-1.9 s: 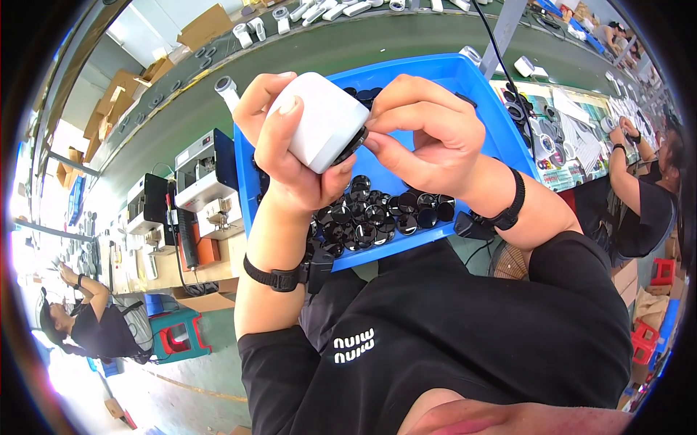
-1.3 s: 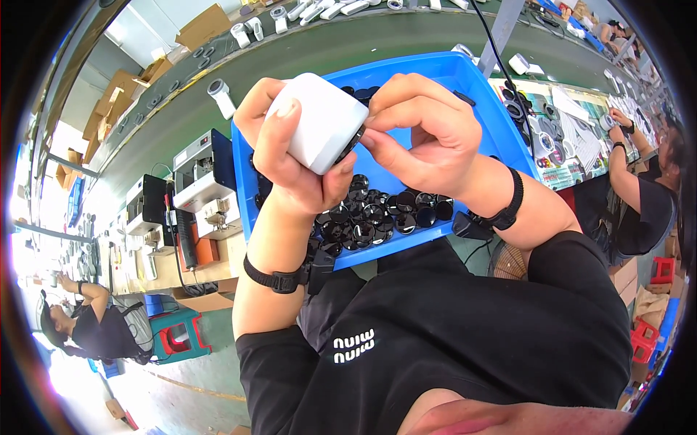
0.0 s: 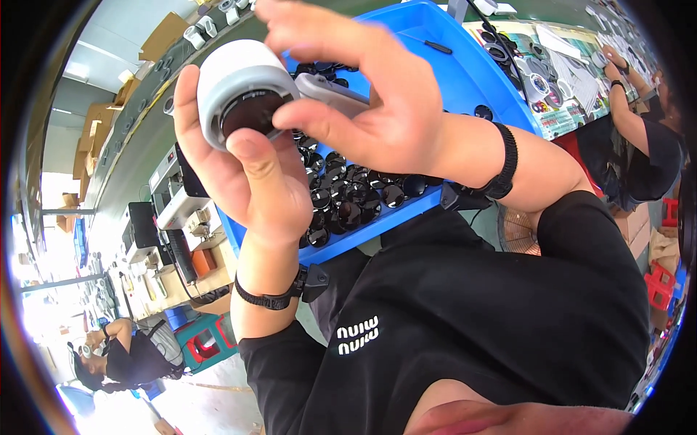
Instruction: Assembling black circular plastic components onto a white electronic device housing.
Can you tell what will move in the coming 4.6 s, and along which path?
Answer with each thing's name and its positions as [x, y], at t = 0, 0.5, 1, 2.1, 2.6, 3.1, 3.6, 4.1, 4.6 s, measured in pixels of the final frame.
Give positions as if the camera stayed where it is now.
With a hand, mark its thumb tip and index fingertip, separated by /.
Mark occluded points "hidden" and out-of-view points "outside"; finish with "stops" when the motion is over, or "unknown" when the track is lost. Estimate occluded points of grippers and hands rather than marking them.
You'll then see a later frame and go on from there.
white handheld fan housing: [261, 96] [259, 59] [233, 76] [250, 79] [259, 69] [144, 179] [137, 206] [220, 65] [211, 72]
black round plastic cap: [253, 115] [261, 72] [253, 97] [272, 108] [274, 89] [230, 64] [231, 58] [218, 61] [207, 64]
left hand: [226, 142]/[193, 65] [271, 79]/[233, 45] [276, 93]/[199, 65] [289, 103]/[208, 57] [279, 89]/[222, 57] [228, 64]/[239, 51] [224, 60]/[258, 54] [257, 65]/[252, 55] [265, 66]/[266, 61]
right hand: [286, 113]/[292, 15] [299, 53]/[282, 22] [307, 72]/[271, 62] [319, 87]/[307, 81] [297, 81]/[277, 14] [302, 71]/[292, 55] [301, 62]/[293, 59] [283, 13]/[283, 20] [349, 22]/[364, 17]

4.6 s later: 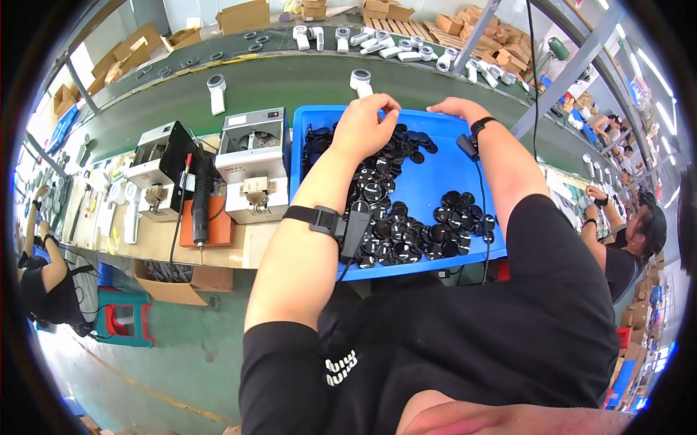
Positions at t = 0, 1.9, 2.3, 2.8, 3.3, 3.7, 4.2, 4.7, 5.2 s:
white handheld fan housing: hidden [379, 136] [383, 141] [415, 137] [433, 128] [433, 130] [442, 135] [454, 144] [419, 145]
black round plastic cap: hidden [418, 143] [423, 143] [444, 140] [446, 144] [450, 147] [453, 158] [461, 165] [418, 117]
left hand: [394, 113]/[393, 109] [385, 110]/[378, 89] [393, 121]/[387, 97] [433, 147]/[409, 83] [447, 165]/[433, 91] [443, 158]/[439, 100] [457, 163]/[446, 100] [464, 174]/[459, 112] [418, 113]/[412, 90]
right hand: [425, 114]/[433, 116] [413, 149]/[413, 136] [423, 139]/[421, 129] [455, 139]/[453, 128] [460, 155]/[459, 148] [461, 157]/[460, 147] [462, 160]/[473, 150] [462, 169]/[476, 151] [430, 152]/[427, 125]

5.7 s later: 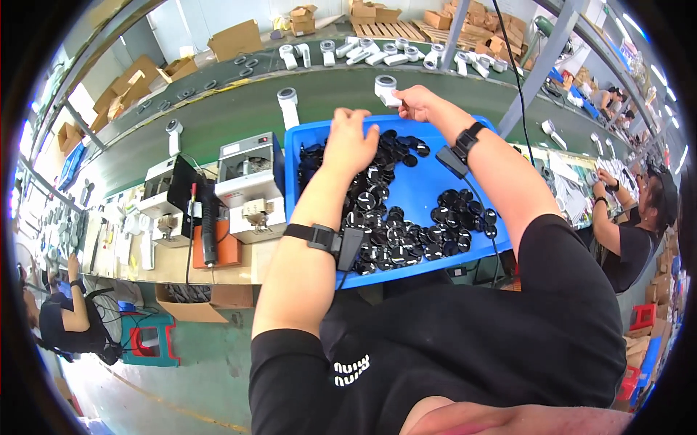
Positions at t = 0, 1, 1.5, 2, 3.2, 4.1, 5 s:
white handheld fan housing: hidden [408, 116] [392, 143] [380, 135] [403, 142] [431, 143] [434, 144]
black round plastic cap: hidden hidden hidden hidden [454, 119] [444, 168] [449, 168]
left hand: [377, 128]/[367, 113] [421, 142]/[404, 86] [398, 123]/[391, 92] [368, 116]/[373, 85] [398, 114]/[399, 94] [452, 184]/[439, 113] [451, 177]/[445, 116]
right hand: [391, 87]/[389, 97] [411, 123]/[417, 102] [404, 184]/[391, 165] [408, 169]/[401, 156] [451, 126]/[452, 119] [458, 168]/[465, 162] [457, 170]/[467, 161]

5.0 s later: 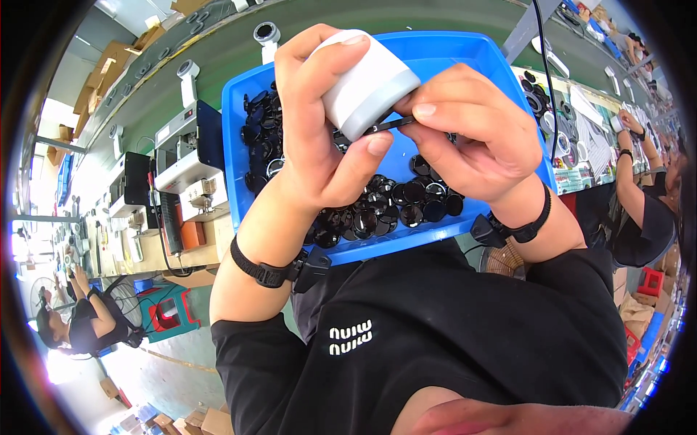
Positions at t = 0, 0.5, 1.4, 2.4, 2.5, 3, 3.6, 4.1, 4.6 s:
white handheld fan housing: [365, 85] [368, 95] [385, 91] [336, 64] [332, 56] [342, 8] [290, 29] stops
black round plastic cap: [390, 124] [399, 128] [395, 121] [316, 28] [313, 27] [296, 21] [284, 17] stops
left hand: [395, 139]/[359, 40] [403, 148]/[337, 44] [398, 133]/[373, 51] [329, 51]/[290, 17] [337, 58]/[286, 25] [336, 68]/[309, 48] [336, 77]/[315, 60] [308, 69]/[296, 60] [290, 82]/[283, 74]
right hand: [407, 125]/[414, 114] [408, 129]/[423, 109] [408, 125]/[403, 50] [377, 96]/[367, 92] [388, 69]/[371, 75] outside/[372, 0] [363, 12]/outside [451, 65]/[456, 45] [459, 85]/[459, 70]

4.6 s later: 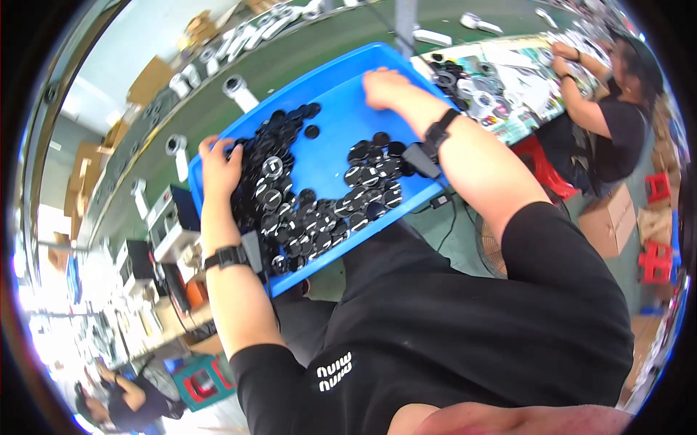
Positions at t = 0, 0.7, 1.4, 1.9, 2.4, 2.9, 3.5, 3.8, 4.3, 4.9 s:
white handheld fan housing: [428, 37] [428, 37] [428, 37] outside [234, 107] [258, 134] [220, 140] [232, 142] [242, 143] [254, 139]
black round plastic cap: hidden hidden hidden hidden hidden hidden hidden hidden [305, 168] [277, 134]
left hand: [240, 144]/[234, 140] [242, 139]/[235, 135] [250, 142]/[227, 128] [259, 146]/[240, 132] [232, 128]/[227, 93] [252, 138]/[243, 97] [195, 123]/[186, 109] [204, 121]/[197, 104] [191, 138]/[206, 95] [252, 145]/[229, 90]
right hand: [380, 95]/[377, 82] [340, 139]/[323, 120] [439, 45]/[444, 25] [452, 11]/[454, 13] [307, 138]/[306, 110] [289, 168]/[289, 150] [304, 174]/[292, 162] [305, 166]/[292, 163] [306, 177]/[295, 170] [289, 129]/[277, 128]

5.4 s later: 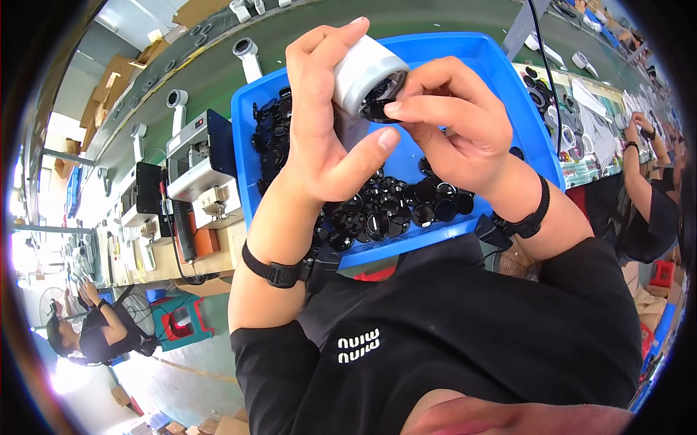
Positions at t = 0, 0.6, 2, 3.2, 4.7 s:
white handheld fan housing: [367, 82] [368, 80] [379, 101] [352, 68] [348, 46]
black round plastic cap: [380, 109] [394, 110] [417, 141] [361, 67] [322, 62]
left hand: [396, 136]/[361, 26] [390, 129]/[376, 41] [408, 151]/[367, 74] [355, 80]/[345, 39] [340, 59]/[298, 21]
right hand: [403, 113]/[388, 111] [403, 118]/[398, 101] [417, 141]/[433, 113] [376, 98]/[369, 86] [409, 67]/[410, 49]

